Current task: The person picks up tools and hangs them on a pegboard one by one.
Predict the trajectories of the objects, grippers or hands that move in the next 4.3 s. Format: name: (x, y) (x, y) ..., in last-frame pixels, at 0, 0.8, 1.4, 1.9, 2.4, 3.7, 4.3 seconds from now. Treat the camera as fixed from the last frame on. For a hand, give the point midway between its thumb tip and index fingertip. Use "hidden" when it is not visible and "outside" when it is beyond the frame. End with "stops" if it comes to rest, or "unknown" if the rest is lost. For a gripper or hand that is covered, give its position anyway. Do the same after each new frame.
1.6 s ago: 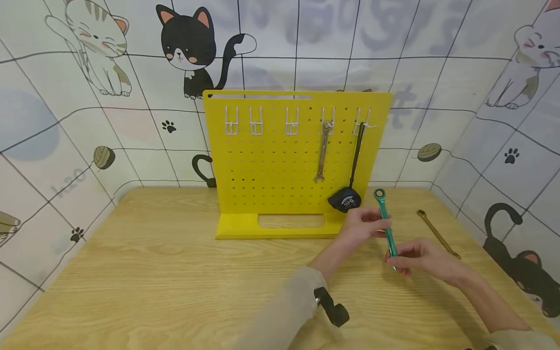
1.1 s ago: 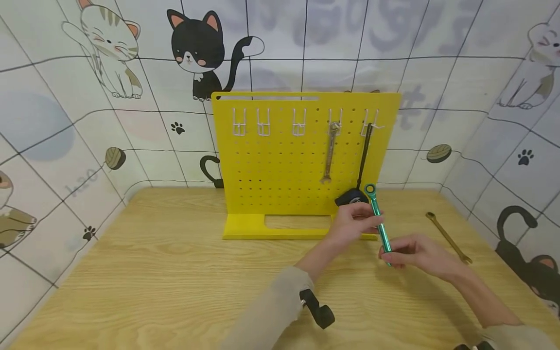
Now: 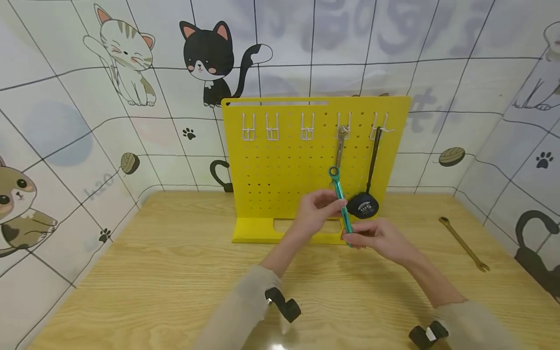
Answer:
green combination wrench: (343, 207) (324, 190) (316, 172) (315, 170) (311, 168) (307, 161) (306, 158)
left hand: (349, 201) (330, 184) (322, 166) (321, 163) (316, 160) (312, 158) (306, 160)
right hand: (352, 241) (330, 224) (317, 206) (315, 201) (312, 198) (312, 185) (313, 185)

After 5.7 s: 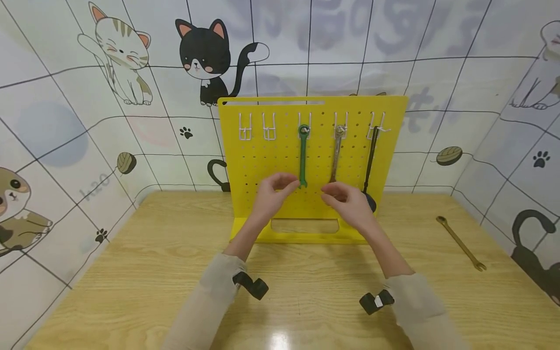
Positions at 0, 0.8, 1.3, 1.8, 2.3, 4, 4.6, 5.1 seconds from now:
gold combination wrench: (460, 243) (460, 243) (460, 243) (460, 243) (460, 243) (442, 257) (430, 263) (426, 257)
left hand: (302, 181) (309, 196) (321, 205) (337, 213) (347, 220) (412, 248) (432, 264) (426, 251)
right hand: (325, 193) (361, 204) (394, 215) (433, 230) (470, 243) (463, 279) (452, 286) (448, 289)

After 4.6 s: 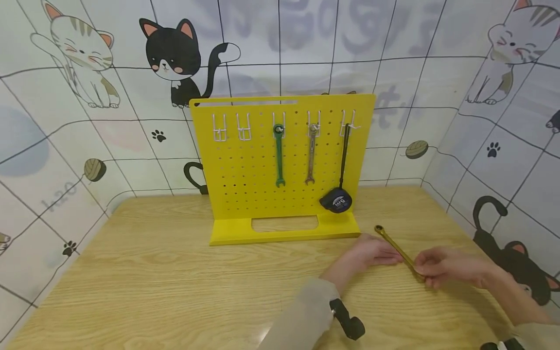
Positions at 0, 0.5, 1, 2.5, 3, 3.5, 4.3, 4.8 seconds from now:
gold combination wrench: (400, 252) (396, 246) (386, 229) (324, 208) (299, 200) (279, 192) (250, 169) (247, 164)
left hand: (404, 252) (398, 241) (391, 220) (328, 199) (304, 191) (284, 184) (256, 160) (252, 154)
right hand: (422, 272) (419, 275) (400, 259) (336, 240) (310, 229) (291, 221) (260, 198) (254, 190)

